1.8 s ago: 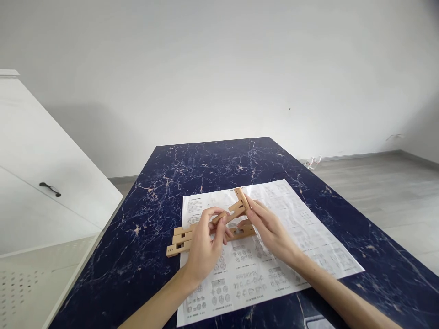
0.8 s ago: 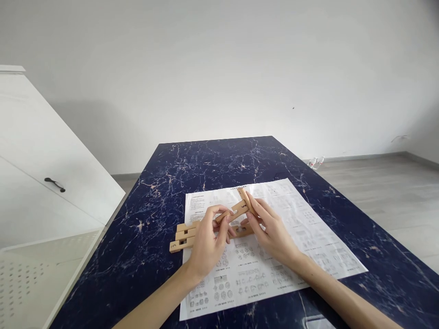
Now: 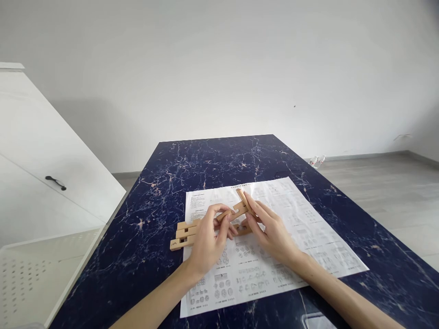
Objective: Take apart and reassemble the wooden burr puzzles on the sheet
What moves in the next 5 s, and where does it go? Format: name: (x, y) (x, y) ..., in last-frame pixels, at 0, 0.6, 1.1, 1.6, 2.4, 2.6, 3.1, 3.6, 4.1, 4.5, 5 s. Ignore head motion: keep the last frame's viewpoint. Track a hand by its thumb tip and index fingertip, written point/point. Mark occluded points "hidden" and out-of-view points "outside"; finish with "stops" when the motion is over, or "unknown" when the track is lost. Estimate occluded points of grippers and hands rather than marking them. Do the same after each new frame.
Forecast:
flat wooden slat with side notch: (235, 212) (237, 211) (237, 211) (237, 211) (245, 210) (246, 210) (251, 213) (252, 211) (251, 210) (250, 210) (223, 195)
flat slotted wooden slat: (246, 201) (246, 200) (249, 197) (248, 198) (236, 209) (237, 208) (241, 213) (238, 212) (240, 211) (240, 211) (221, 201)
left hand: (233, 215)/(231, 213) (234, 216)/(232, 210) (236, 216)/(241, 218) (236, 216)/(239, 227) (241, 220)/(241, 229) (239, 219)/(242, 227) (242, 223)/(246, 227) (242, 223)/(245, 227) (244, 223)/(248, 226) (243, 221)/(246, 226) (222, 206)/(225, 216)
right hand: (249, 216)/(243, 191) (253, 211)/(245, 191) (256, 209)/(248, 188) (253, 214)/(248, 188) (242, 226)/(234, 199) (241, 230)/(236, 200) (246, 227)/(238, 201) (244, 226)/(234, 202) (245, 224)/(235, 202) (244, 225)/(236, 202) (240, 223)/(238, 220)

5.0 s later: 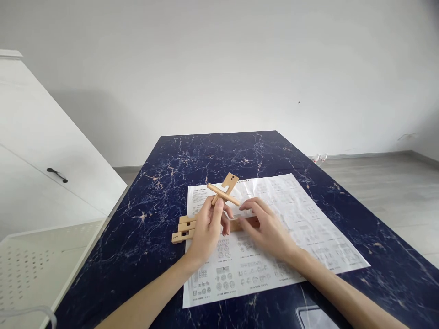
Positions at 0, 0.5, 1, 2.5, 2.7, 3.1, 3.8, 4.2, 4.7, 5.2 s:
flat wooden slat with side notch: (226, 189) (229, 193) (231, 192) (242, 234) (242, 235) (242, 238) (243, 233) (244, 234) (241, 234) (241, 231)
flat slotted wooden slat: (224, 195) (227, 197) (228, 197) (234, 221) (234, 222) (232, 224) (241, 216) stops
flat slotted wooden slat: (243, 224) (244, 228) (246, 234) (252, 214) (252, 214) (249, 218) (237, 221) (235, 225) (232, 225) (229, 227)
left hand: (224, 199)/(227, 210) (229, 202)/(230, 213) (229, 203)/(230, 214) (238, 207)/(240, 220) (238, 207)/(239, 219) (239, 211)/(239, 222) (233, 205)/(234, 216) (234, 205)/(236, 217) (232, 203)/(233, 215) (228, 202)/(235, 212)
right hand: (242, 217)/(240, 214) (230, 233)/(241, 234) (236, 245)/(235, 240) (260, 203)/(248, 208) (259, 205)/(246, 208) (254, 209)/(243, 210) (248, 209)/(237, 204) (242, 214)/(236, 208) (243, 213)/(240, 214) (244, 217)/(238, 219)

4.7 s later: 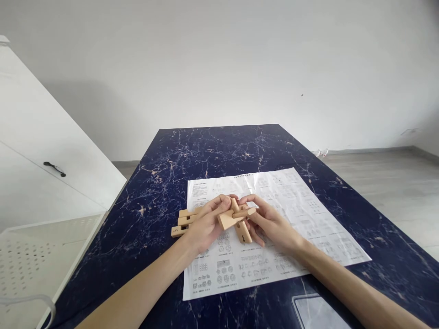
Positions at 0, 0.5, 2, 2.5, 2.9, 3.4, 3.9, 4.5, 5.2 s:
flat wooden slat with side notch: (241, 228) (242, 224) (285, 176) (290, 179) stops
flat slotted wooden slat: (241, 214) (242, 212) hidden (289, 178) stops
flat slotted wooden slat: (233, 218) (230, 220) hidden (290, 179) stops
notched square wooden bar: (190, 212) (190, 212) (190, 212) (190, 212) (190, 212) (190, 212) (189, 212) (197, 209) (207, 206)
notched square wooden bar: (189, 219) (189, 219) (189, 219) (189, 219) (189, 219) (189, 219) (189, 219) (195, 217) (204, 213)
left hand: (232, 197)/(233, 209) (228, 195)/(235, 206) (233, 198)/(239, 207) (240, 204)/(242, 214) (250, 224)/(253, 229) (245, 230)/(241, 206) (249, 235)/(238, 209) (248, 235)/(236, 212) (249, 238)/(237, 214)
right hand: (244, 207)/(240, 207) (245, 211)/(239, 213) (285, 179)/(288, 171) (248, 218)/(243, 226) (246, 220)/(243, 225) (247, 217)/(237, 217) (247, 217)/(237, 217) (248, 216)/(238, 217) (248, 214)/(240, 215)

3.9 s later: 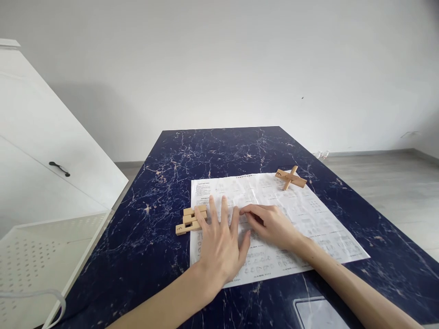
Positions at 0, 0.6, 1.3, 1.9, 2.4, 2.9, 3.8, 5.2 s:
notched square wooden bar: (194, 210) (201, 207) (211, 205) (211, 205) (211, 205) (211, 205) (211, 204) hidden
notched square wooden bar: (194, 217) (199, 215) (208, 211) (208, 211) (208, 211) (208, 211) (208, 211) hidden
notched square wooden bar with black mark: (189, 227) (189, 227) (189, 228) (195, 224) (196, 223) (205, 220) (206, 219) hidden
left hand: (252, 232)/(240, 207) (251, 232)/(238, 210) (252, 236)/(240, 212) (253, 240)/(244, 216) (249, 240)/(240, 215) (254, 242)/(244, 218) (254, 236)/(245, 212) (245, 228)/(238, 201)

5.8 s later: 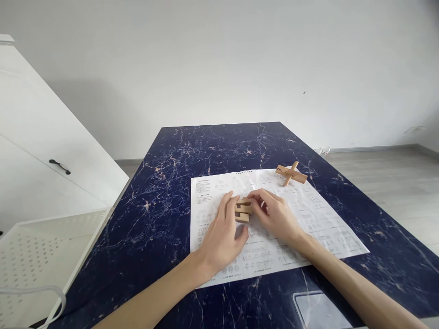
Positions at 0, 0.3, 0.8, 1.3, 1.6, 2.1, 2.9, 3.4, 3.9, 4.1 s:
notched square wooden bar: (242, 201) (241, 201) (241, 199) (246, 200) (250, 201) (274, 187) (268, 190) (266, 193) (263, 203) (263, 201)
notched square wooden bar with black mark: (241, 218) (240, 216) (238, 213) (238, 212) (239, 211) (239, 212) (238, 214) (239, 209) (248, 205) (250, 205)
left hand: (244, 225)/(242, 196) (244, 220)/(242, 195) (243, 219)/(239, 196) (243, 219)/(238, 197) (244, 219)/(239, 197) (244, 219)/(240, 199) (244, 219)/(240, 206) (244, 210)/(241, 202) stops
right hand: (254, 200)/(249, 201) (252, 199)/(247, 197) (249, 200)/(246, 198) (249, 198)/(252, 206) (251, 194)/(257, 206) (270, 182)/(274, 192) (267, 178)/(263, 194) (266, 181)/(257, 195) (263, 189)/(245, 208) (263, 187)/(249, 205)

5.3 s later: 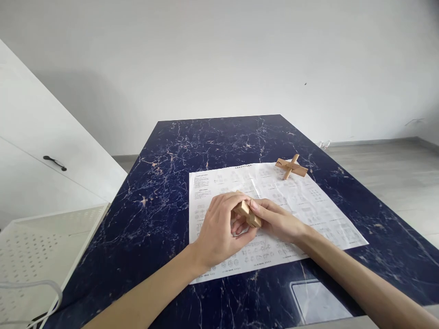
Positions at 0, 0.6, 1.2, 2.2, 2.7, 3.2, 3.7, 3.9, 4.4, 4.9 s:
notched square wooden bar: (248, 213) (228, 192) (225, 190) (232, 191) (236, 193) (237, 192) (241, 193) (241, 194) (243, 198) (245, 205)
notched square wooden bar with black mark: (244, 219) (241, 225) (239, 236) (265, 186) (245, 191) (245, 196) stops
left hand: (254, 225)/(251, 198) (240, 202)/(223, 182) (236, 197)/(223, 181) (245, 206)/(228, 178) (246, 204)/(237, 181) (246, 206)/(235, 179) (251, 212)/(240, 183) (251, 212)/(241, 184) (252, 213)/(244, 186) (255, 219)/(247, 191)
right hand: (248, 203)/(236, 223) (239, 212)/(234, 215) (239, 251)/(242, 234) (270, 188)/(262, 194) (253, 193)/(245, 202) (251, 196)/(246, 191) (247, 201)/(248, 196) stops

